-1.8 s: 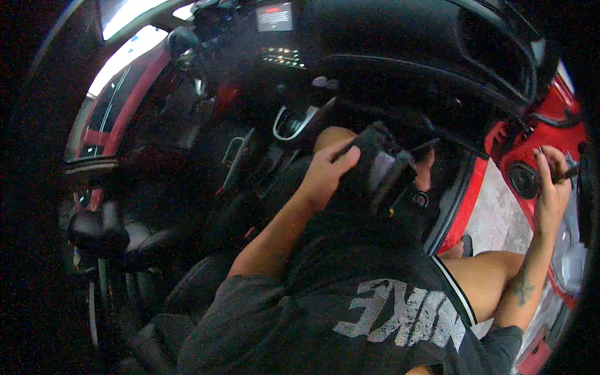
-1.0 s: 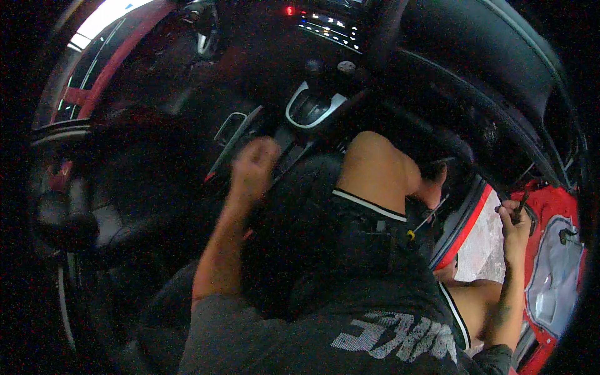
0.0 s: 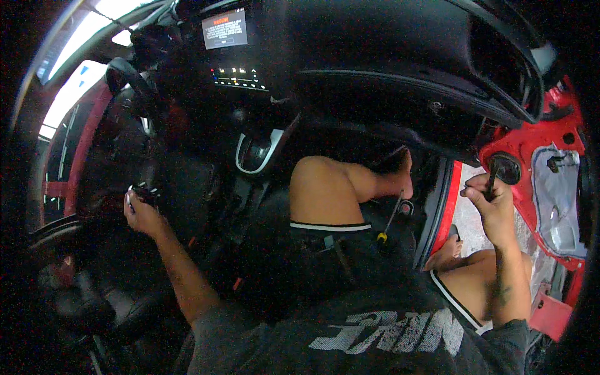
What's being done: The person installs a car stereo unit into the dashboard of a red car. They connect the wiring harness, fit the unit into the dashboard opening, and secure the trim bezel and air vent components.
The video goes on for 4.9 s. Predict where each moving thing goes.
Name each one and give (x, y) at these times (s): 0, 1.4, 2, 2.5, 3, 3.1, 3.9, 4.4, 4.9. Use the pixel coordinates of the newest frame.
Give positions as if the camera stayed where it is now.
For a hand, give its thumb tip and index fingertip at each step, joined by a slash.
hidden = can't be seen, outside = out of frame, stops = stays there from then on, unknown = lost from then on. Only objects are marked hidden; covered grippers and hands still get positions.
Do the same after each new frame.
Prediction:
black and silver vent trim bezel: (145, 197) (488, 166) (533, 213) (545, 242) (544, 239) (540, 241) (546, 246) (550, 249) (523, 217)
slim dark metal pry tool: (491, 179) (540, 212) (523, 223) (521, 211) (515, 234) (510, 224) (504, 226) (500, 225) (481, 225)
left hand: (131, 193)/(131, 190) (452, 123)/(494, 116) (531, 232)/(517, 131) (538, 291)/(528, 146) (534, 278)/(521, 146) (534, 283)/(520, 151) unknown
right hand: (468, 192)/(470, 187) (516, 210)/(518, 196) (510, 210)/(515, 202) (511, 202)/(503, 199) (512, 211)/(515, 208) (504, 210)/(505, 210) (495, 215)/(506, 204) (500, 208)/(504, 204) (481, 208)/(488, 203)

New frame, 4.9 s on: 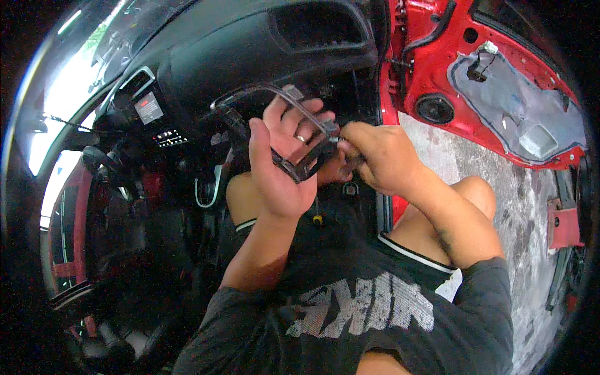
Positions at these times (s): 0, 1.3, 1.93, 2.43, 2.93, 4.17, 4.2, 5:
black and silver vent trim bezel: (275, 129) (172, 240) hidden hidden (180, 251) stops
slim dark metal pry tool: (354, 163) (378, 147) (400, 107) (385, 45) (391, 47) (398, 51) stops
left hand: (249, 122)/(295, 92) (184, 244)/(164, 243) (167, 202)/(154, 197) (242, 40)/(226, 17) (308, 25)/outside stops
right hand: (341, 149)/(351, 142) (373, 158)/(377, 162) (379, 113)/(396, 117) (362, 39)/(375, 34) (370, 49)/(380, 37) (378, 47)/(388, 40) stops

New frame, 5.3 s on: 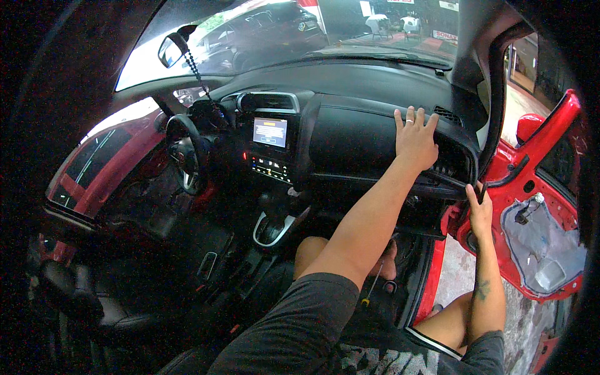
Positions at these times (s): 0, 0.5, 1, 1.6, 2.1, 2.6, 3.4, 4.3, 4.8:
slim dark metal pry tool: (480, 193) (480, 193) (480, 193) (480, 193) (479, 193) (474, 193) (465, 189) (467, 198) (469, 196)
right hand: (469, 187)/(475, 181) (471, 186)/(477, 180) (469, 187)/(473, 181) (470, 186)/(473, 181) (470, 187)/(471, 180) (463, 186)/(469, 181) (459, 186)/(474, 166) (462, 199)/(472, 176) (463, 191)/(474, 175)

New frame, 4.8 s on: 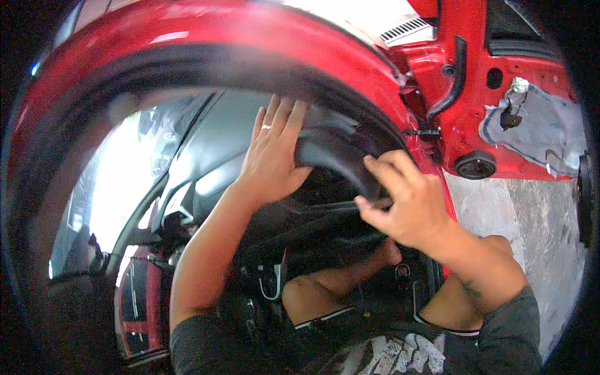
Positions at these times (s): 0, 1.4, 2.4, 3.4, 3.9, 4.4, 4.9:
black air vent assembly: hidden hidden hidden hidden (322, 343) (314, 348) (300, 350)
slim dark metal pry tool: (379, 203) (382, 187) (410, 171) (417, 211) (420, 208) (385, 232) (361, 248)
black glove box door: (339, 253) (339, 253) (339, 253) (317, 229) (301, 248) stops
left hand: (309, 167)/(297, 102) (285, 214)/(255, 188) (303, 228)/(297, 215) (256, 242)/(287, 230) (258, 282)/(260, 271) (315, 357)/(304, 340) (297, 351)/(287, 340)
right hand: (364, 202)/(373, 161) (359, 189)/(389, 189) (388, 174)/(396, 179) (413, 174)/(398, 185) (410, 176)/(397, 183) (377, 225)/(378, 213) (352, 220)/(342, 228)

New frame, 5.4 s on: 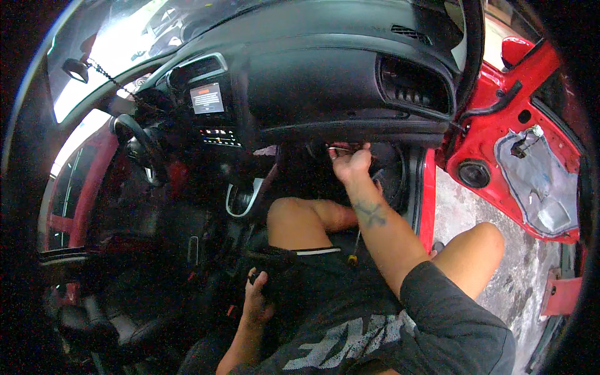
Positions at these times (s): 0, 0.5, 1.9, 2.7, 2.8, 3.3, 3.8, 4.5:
black air vent assembly: (274, 269) (317, 183) hidden hidden hidden hidden hidden hidden
slim dark metal pry tool: (345, 147) (370, 181) (379, 152) (397, 160) (395, 161) hidden hidden hidden
yellow and black screwdriver: (353, 255) (353, 255) (353, 255) (353, 255) (353, 255) (353, 255) (362, 250) (373, 183)
black glove box door: (352, 139) (367, 169) (354, 130) (349, 131) stops
left hand: (266, 274)/(268, 264) (298, 175)/(308, 174) (242, 261)/(243, 261) (292, 324)/(302, 326) (294, 327)/(305, 328) (295, 328)/(305, 329) (297, 316)/(305, 319) (228, 285)/(219, 268)
right hand: (362, 143)/(352, 134) (386, 176)/(374, 165) (405, 147)/(385, 134) (421, 152)/(397, 140) (418, 154)/(395, 141) (378, 186)/(380, 199) (367, 232)/(372, 238) (376, 185)/(383, 182)

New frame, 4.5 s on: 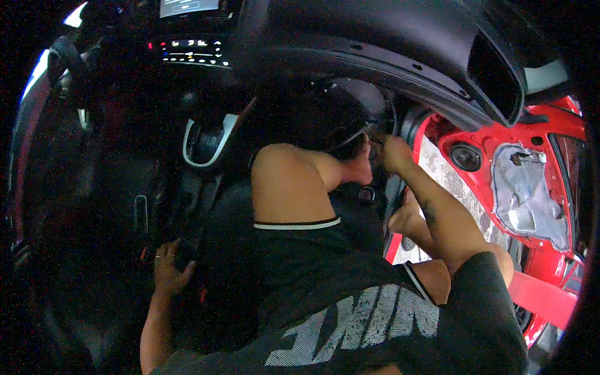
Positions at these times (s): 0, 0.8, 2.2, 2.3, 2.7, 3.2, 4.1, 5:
slim dark metal pry tool: hidden (390, 138) (373, 156) (372, 156) hidden hidden (336, 162) (376, 172)
yellow and black screwdriver: (373, 141) (363, 152) stops
round black and chrome vent accessory: hidden hidden hidden hidden hidden hidden outside (136, 0)
left hand: (191, 264)/(176, 243) (189, 263)/(173, 247) (187, 271)/(169, 249) (191, 268)/(173, 247) (201, 268)/(182, 246) (224, 282)/(210, 263) (207, 125)/(204, 119) outside
right hand: (377, 144)/(383, 142) (397, 147)/(397, 143) (397, 163)/(389, 159) (395, 164)/(382, 158) (388, 160)/(382, 158) (370, 152)/(370, 146) (348, 168)/(350, 162) (376, 179)/(376, 177)

